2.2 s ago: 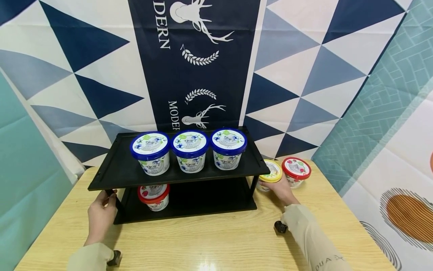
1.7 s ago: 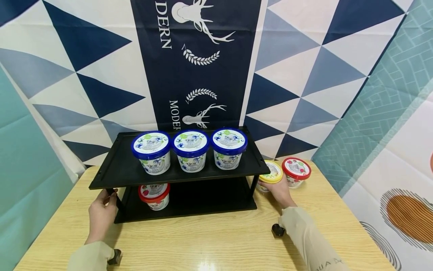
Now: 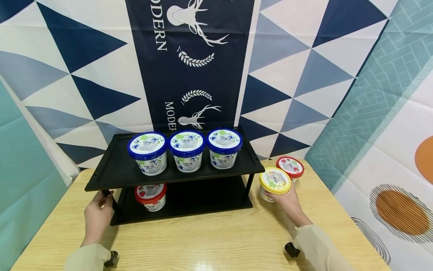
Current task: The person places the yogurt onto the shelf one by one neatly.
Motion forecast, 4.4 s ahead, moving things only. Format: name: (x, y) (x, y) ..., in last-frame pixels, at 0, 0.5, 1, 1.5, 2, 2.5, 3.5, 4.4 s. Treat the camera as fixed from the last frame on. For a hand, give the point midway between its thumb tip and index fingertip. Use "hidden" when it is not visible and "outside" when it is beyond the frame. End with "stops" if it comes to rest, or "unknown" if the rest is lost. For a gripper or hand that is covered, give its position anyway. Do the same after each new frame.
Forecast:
yogurt tub with yellow lid: (274, 184) (273, 188) (272, 191) (268, 194) (264, 197) (260, 198) (252, 198) (245, 197)
right hand: (280, 184) (279, 187) (278, 190) (275, 193) (271, 196) (267, 197) (259, 197) (252, 196)

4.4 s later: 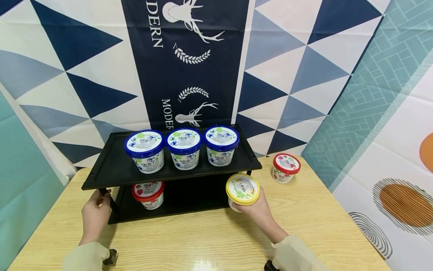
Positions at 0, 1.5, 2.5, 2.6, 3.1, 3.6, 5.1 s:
yogurt tub with yellow lid: (242, 193) (233, 191) (223, 188) (223, 188) (219, 188) (215, 188) (204, 188)
right hand: (249, 193) (240, 189) (231, 186) (230, 185) (225, 184) (223, 184) (212, 184)

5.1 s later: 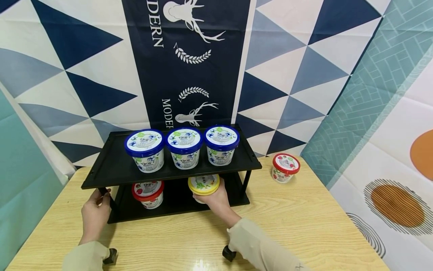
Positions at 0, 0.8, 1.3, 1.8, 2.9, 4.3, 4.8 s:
yogurt tub with yellow lid: (204, 187) (197, 187) (194, 187) (191, 188) (184, 189) (181, 190) (181, 190)
right hand: (212, 183) (205, 183) (201, 183) (198, 185) (192, 186) (188, 186) (188, 186)

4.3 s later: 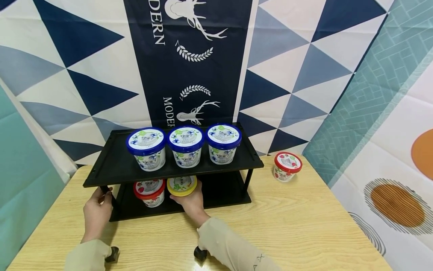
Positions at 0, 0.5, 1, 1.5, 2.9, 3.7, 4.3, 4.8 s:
right hand: (190, 185) (189, 184) (190, 184) (190, 186) (225, 184) (241, 184) (256, 183) (274, 181)

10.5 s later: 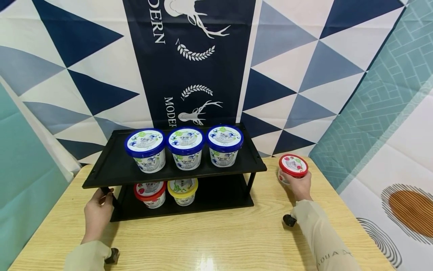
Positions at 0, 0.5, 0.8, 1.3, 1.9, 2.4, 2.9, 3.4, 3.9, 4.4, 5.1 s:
yogurt tub with red lid: (292, 169) (292, 170) (294, 172) (294, 173) (292, 175) (290, 176) (285, 178) (284, 179) (284, 181) (283, 183) (279, 187)
right hand: (301, 170) (301, 170) (302, 172) (302, 173) (301, 174) (300, 176) (296, 177) (295, 179) (295, 181) (293, 183) (290, 187)

